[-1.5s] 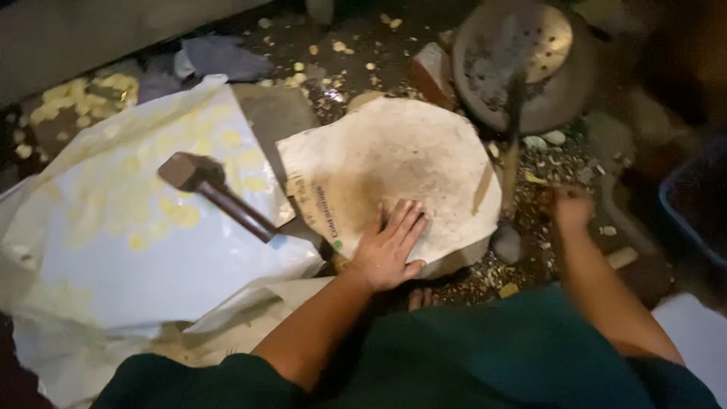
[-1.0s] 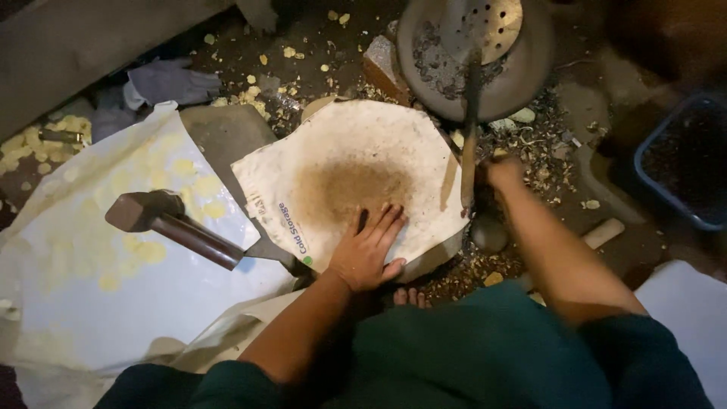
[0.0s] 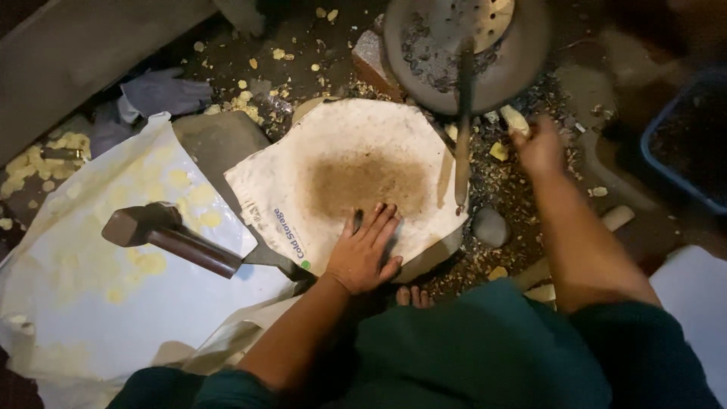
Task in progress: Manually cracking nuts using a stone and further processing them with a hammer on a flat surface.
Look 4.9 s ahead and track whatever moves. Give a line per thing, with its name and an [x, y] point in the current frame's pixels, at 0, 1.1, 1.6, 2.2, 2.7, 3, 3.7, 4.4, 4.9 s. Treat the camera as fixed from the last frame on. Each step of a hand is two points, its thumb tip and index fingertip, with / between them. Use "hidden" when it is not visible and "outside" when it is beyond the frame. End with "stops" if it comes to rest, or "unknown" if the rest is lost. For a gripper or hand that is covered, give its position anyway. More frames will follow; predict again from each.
long-handled perforated metal skimmer: [466, 70] [466, 70] [466, 70] [466, 70] [509, 50] [563, 51] [520, 59] [511, 52] [521, 55]
pale corn cob: [515, 119] [498, 137] [484, 140] [479, 134] stops
right hand: [515, 135]/[529, 126] [502, 149]/[512, 141] [485, 153]/[496, 148] [513, 137]/[513, 138] [508, 151]/[521, 122] [566, 149]/[582, 110] [551, 169]/[558, 125] [546, 154]/[552, 123] [556, 141]/[559, 116]

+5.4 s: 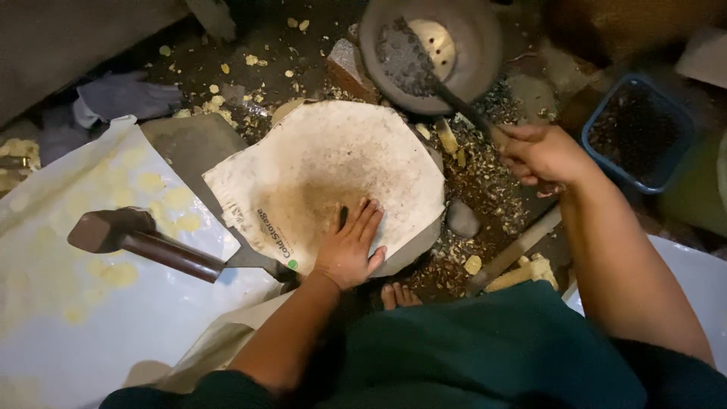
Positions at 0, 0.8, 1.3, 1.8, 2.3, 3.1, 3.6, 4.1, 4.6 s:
long-handled perforated metal skimmer: [443, 91] [481, 76] [487, 64] [502, 62] [502, 61] [486, 61] [489, 56] [473, 66] [461, 70]
right hand: [508, 143]/[501, 135] [525, 150]/[523, 130] [512, 156]/[515, 116] [515, 154]/[521, 116] [515, 155]/[521, 115] [514, 156]/[516, 118] [516, 154]/[517, 113] [512, 154]/[516, 130] [510, 149]/[513, 125]

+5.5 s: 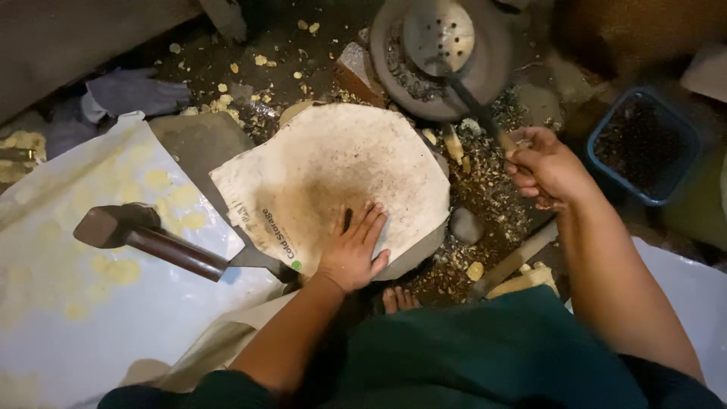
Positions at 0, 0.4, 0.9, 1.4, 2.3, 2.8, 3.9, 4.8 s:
long-handled perforated metal skimmer: [457, 84] [453, 86] [454, 85] [451, 78] [443, 84] [442, 73] [436, 87] [436, 87]
round grey stone: [465, 225] [465, 225] [465, 225] [465, 225] [465, 225] [465, 225] [471, 210] [398, 198]
small handful of nuts: hidden hidden hidden hidden hidden [329, 156] [358, 206] [355, 198]
left hand: [389, 250]/[382, 212] [388, 251]/[383, 212] [387, 252]/[386, 212] [386, 251]/[385, 212] [382, 212]/[377, 181] [318, 142]/[333, 136] [367, 207]/[368, 200] [361, 203]/[356, 194]
right hand: [515, 155]/[509, 138] [512, 158]/[512, 139] [512, 157]/[517, 137] [511, 163]/[515, 138] [509, 171]/[510, 142] [510, 168]/[516, 131] [479, 206]/[478, 189] [395, 208]/[401, 183]

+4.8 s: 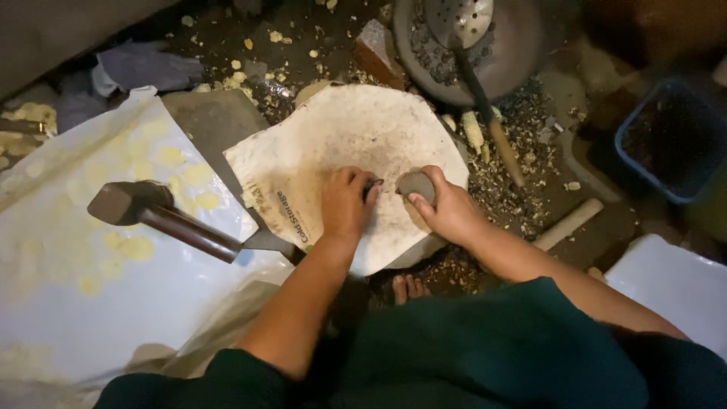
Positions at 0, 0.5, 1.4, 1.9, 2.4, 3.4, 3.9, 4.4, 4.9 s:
round grey stone: [416, 187] [410, 190] [387, 172] [403, 161] [381, 159] [404, 146] stops
small handful of nuts: [371, 184] [357, 191] [347, 190] [367, 184] [367, 184] [367, 184] [358, 171] [357, 164] [372, 168]
left hand: [377, 190]/[372, 180] [357, 199]/[356, 187] [351, 199]/[350, 192] [360, 177]/[355, 176] [383, 216]/[350, 170] [378, 212]/[354, 174] [360, 185]/[362, 176] [359, 166]/[361, 165] [370, 171]/[378, 149]
right hand: [412, 197]/[419, 171] [409, 203]/[412, 175] [387, 188]/[393, 163] [402, 179]/[410, 154] [390, 179]/[387, 148] [406, 182]/[401, 164] [412, 200]/[413, 191] [413, 205]/[410, 198] [417, 192]/[412, 185]

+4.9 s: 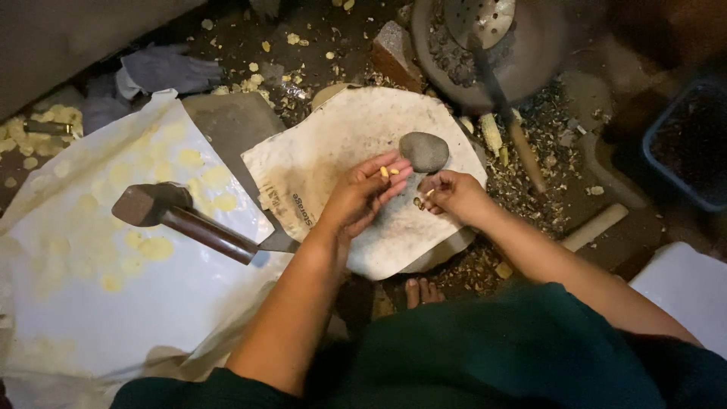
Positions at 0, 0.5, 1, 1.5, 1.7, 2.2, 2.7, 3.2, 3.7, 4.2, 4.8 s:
square-headed brown hammer: [177, 218] [177, 218] [177, 218] [152, 234] [147, 223] [199, 238] [147, 236] [180, 269] [170, 262] [130, 279] [137, 276]
small handful of nuts: [389, 172] [388, 196] [174, 196] [68, 273] [79, 269] [75, 269] [120, 262] [107, 272] [107, 272] hidden hidden
left hand: [387, 175]/[395, 153] [395, 191]/[400, 184] [190, 196]/[198, 182] [86, 276]/[78, 263] [95, 269]/[87, 256] [89, 267]/[79, 258] [135, 265]/[128, 253] [97, 277]/[72, 266] [76, 284]/[73, 283] [120, 292]/[118, 284] [94, 281]/[60, 266]
right hand: [433, 196]/[428, 189] [454, 106]/[460, 79] [367, 171]/[358, 157] [172, 250]/[184, 219] [158, 242]/[174, 213] [212, 256]/[228, 240] [169, 259]/[187, 238] [196, 281]/[211, 251] [195, 275]/[210, 253] [159, 296]/[167, 279] [163, 287]/[180, 261]

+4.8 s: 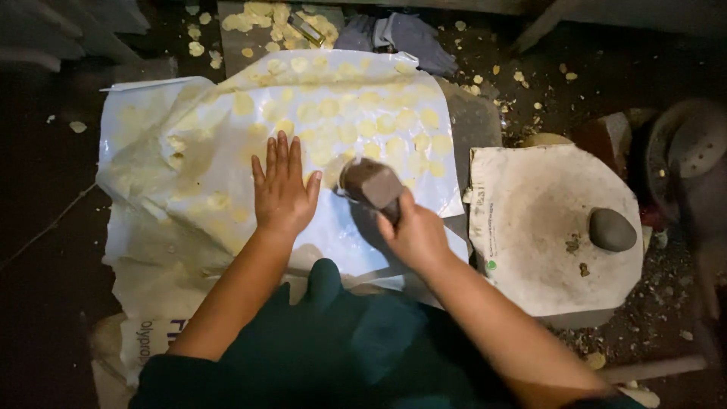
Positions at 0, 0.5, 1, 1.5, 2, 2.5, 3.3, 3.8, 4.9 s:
long-handled perforated metal skimmer: [684, 204] [684, 204] [684, 204] [684, 204] [696, 206] outside outside outside outside
square-headed brown hammer: [381, 195] [442, 145] [424, 155] [427, 160] [457, 170] stops
white plastic sheet with flattened yellow chips: [282, 176] [272, 178] [262, 179] [272, 169] [312, 161] [372, 147] stops
left hand: [318, 172]/[294, 140] [344, 191]/[320, 154] [277, 178]/[243, 147] [268, 185]/[237, 155] [317, 162]/[293, 112] [564, 250]/[591, 236] [584, 286]/[579, 273] [583, 285]/[585, 274] [573, 281]/[580, 270]
right hand: [379, 216]/[400, 202] [424, 172]/[445, 171] [411, 173]/[434, 172] [416, 182]/[437, 177] [682, 262]/[709, 272] outside outside outside outside

